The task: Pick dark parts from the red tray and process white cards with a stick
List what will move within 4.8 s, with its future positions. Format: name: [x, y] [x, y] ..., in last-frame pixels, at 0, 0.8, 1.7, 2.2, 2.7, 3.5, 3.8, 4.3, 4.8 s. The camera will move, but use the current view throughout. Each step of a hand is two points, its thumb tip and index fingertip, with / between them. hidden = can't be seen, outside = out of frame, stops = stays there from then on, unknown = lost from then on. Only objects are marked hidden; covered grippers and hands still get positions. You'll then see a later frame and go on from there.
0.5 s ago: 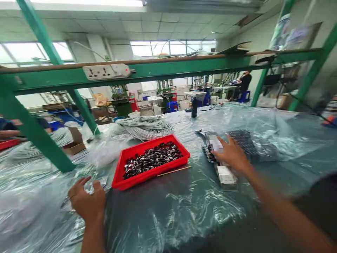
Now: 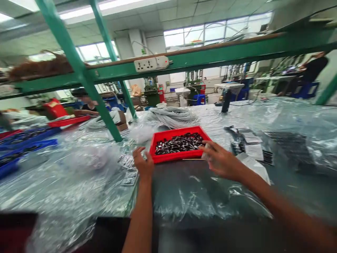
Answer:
thin wooden stick: [193, 160] [198, 154] [187, 154] hidden hidden [177, 162] [183, 158] [176, 163] [188, 168]
white blister card: [207, 154] [183, 182] [182, 184] [183, 185] [184, 186] [180, 187] [177, 185] [174, 190] [172, 182]
left hand: [145, 152]/[145, 148] [188, 187]/[179, 176] [187, 190]/[176, 180] unknown
right hand: [210, 162]/[198, 149] [190, 149]/[196, 160] [173, 154]/[181, 168] unknown

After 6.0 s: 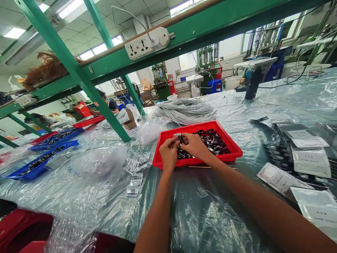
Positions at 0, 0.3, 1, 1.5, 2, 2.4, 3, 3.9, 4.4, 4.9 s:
thin wooden stick: [200, 167] [200, 167] [200, 167] [200, 167] [200, 167] [200, 167] [200, 167] [221, 164] [201, 179] [194, 171]
white blister card: [177, 138] [175, 140] [170, 142] [167, 141] [167, 143] [157, 140] hidden hidden hidden hidden
white blister card: [307, 139] [307, 139] [307, 139] [307, 139] [307, 139] [307, 139] [300, 134] [196, 202] [194, 205] [194, 207]
left hand: [180, 141]/[178, 137] [170, 139]/[169, 136] [174, 141]/[171, 140] [166, 139]/[166, 141] [174, 143]/[170, 139] [161, 141]/[157, 138] [150, 140]/[141, 133] [202, 210]/[193, 194] [202, 209]/[193, 195] [202, 211]/[191, 199]
right hand: [182, 145]/[178, 142] [185, 143]/[181, 137] [174, 148]/[170, 136] [182, 141]/[179, 134] [175, 147]/[171, 138] [182, 140]/[178, 135] [293, 137]/[299, 129] [208, 178]/[215, 181] [187, 184]/[197, 200] [178, 175]/[187, 188]

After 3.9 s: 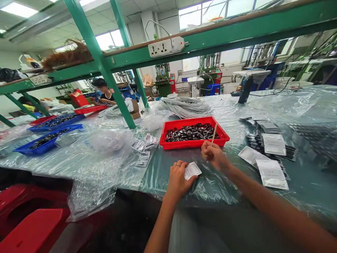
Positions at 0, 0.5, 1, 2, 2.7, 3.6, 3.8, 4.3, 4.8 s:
thin wooden stick: [213, 140] [198, 150] [193, 145] [187, 150] [198, 158] [195, 143] stops
white blister card: [192, 170] [190, 172] [190, 173] [185, 176] [183, 168] [181, 125] [172, 126] stops
left hand: [195, 176]/[189, 166] [196, 175]/[189, 167] [196, 176]/[187, 169] [189, 181]/[183, 172] [182, 175]/[175, 160] [181, 125]/[179, 124] [172, 125]/[171, 125] [179, 126]/[177, 127] [177, 124]/[176, 124]
right hand: [203, 150]/[207, 152] [188, 153]/[193, 164] [181, 147]/[187, 157] [176, 151]/[182, 161] [204, 161]/[207, 163] [184, 128]/[181, 128] [186, 127]/[185, 124] [180, 132]/[175, 130] [178, 130]/[176, 123]

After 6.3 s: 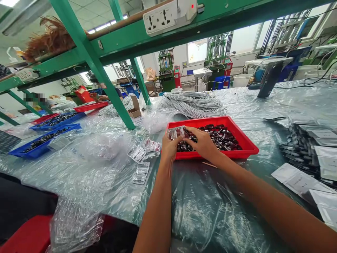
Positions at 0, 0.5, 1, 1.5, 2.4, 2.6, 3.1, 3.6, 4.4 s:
thin wooden stick: [212, 165] [212, 165] [212, 165] [219, 165] [231, 165] [223, 164] [221, 165] [227, 164] [221, 172]
white blister card: [176, 133] [145, 134] hidden hidden hidden hidden hidden hidden hidden
white blister card: hidden hidden hidden [217, 170] [200, 191] [201, 190] [202, 192] [204, 193] [201, 196]
left hand: [186, 135]/[180, 131] [152, 131]/[143, 128] [150, 133]/[139, 127] [176, 138]/[169, 128] [202, 198]/[198, 181] [205, 198]/[197, 180] [208, 201]/[198, 184] [210, 203]/[199, 185] [209, 206]/[195, 186]
right hand: [184, 137]/[181, 128] [205, 126]/[204, 115] unknown

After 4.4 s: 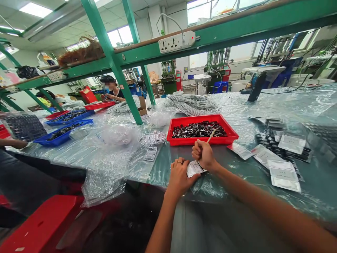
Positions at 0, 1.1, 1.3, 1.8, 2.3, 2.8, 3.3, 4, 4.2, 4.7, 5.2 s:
thin wooden stick: [207, 143] [192, 144] [194, 148] [211, 153] [206, 142] stops
white blister card: [195, 169] [191, 173] [189, 174] [186, 158] [188, 117] [185, 120] [183, 122] [179, 121] [181, 122] [179, 122] [173, 121]
left hand: [200, 175]/[191, 162] [194, 175]/[188, 166] [195, 174]/[188, 168] [184, 164]/[178, 153] [188, 118]/[185, 118] unknown
right hand: [197, 138]/[202, 150] [181, 143]/[187, 154] [181, 150]/[189, 161] [210, 156]/[211, 154] [186, 122]/[185, 115] [194, 123]/[193, 122] [187, 128]/[182, 122] [191, 126]/[186, 123] [190, 125]/[186, 118] [184, 127]/[182, 120] [187, 125]/[185, 123]

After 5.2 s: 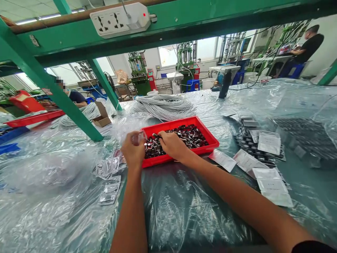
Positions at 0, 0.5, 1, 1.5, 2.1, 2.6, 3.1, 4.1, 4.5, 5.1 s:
thin wooden stick: [185, 164] [185, 164] [185, 164] [200, 167] [186, 169] [178, 173] [193, 185] [187, 188] [191, 177] [189, 177]
white blister card: [223, 160] [223, 159] [188, 181] [184, 192] [181, 195] [181, 199] [181, 199] [175, 199] [169, 190] [160, 130]
left hand: [148, 139]/[143, 134] [107, 145]/[84, 143] [159, 170]/[156, 161] [187, 204]/[177, 187] [188, 204]/[178, 190] [189, 207]/[175, 196] [189, 205]/[178, 195] [183, 205]/[174, 196] [164, 196]/[155, 174] [156, 132]/[157, 131]
right hand: [160, 139]/[157, 137] [212, 143]/[210, 140] [203, 192]/[188, 179] [194, 176]/[198, 176] [174, 173]/[187, 183] [166, 177]/[178, 187] [177, 194]/[193, 204] [168, 197]/[182, 211] [203, 175]/[200, 176] [160, 137]/[157, 126]

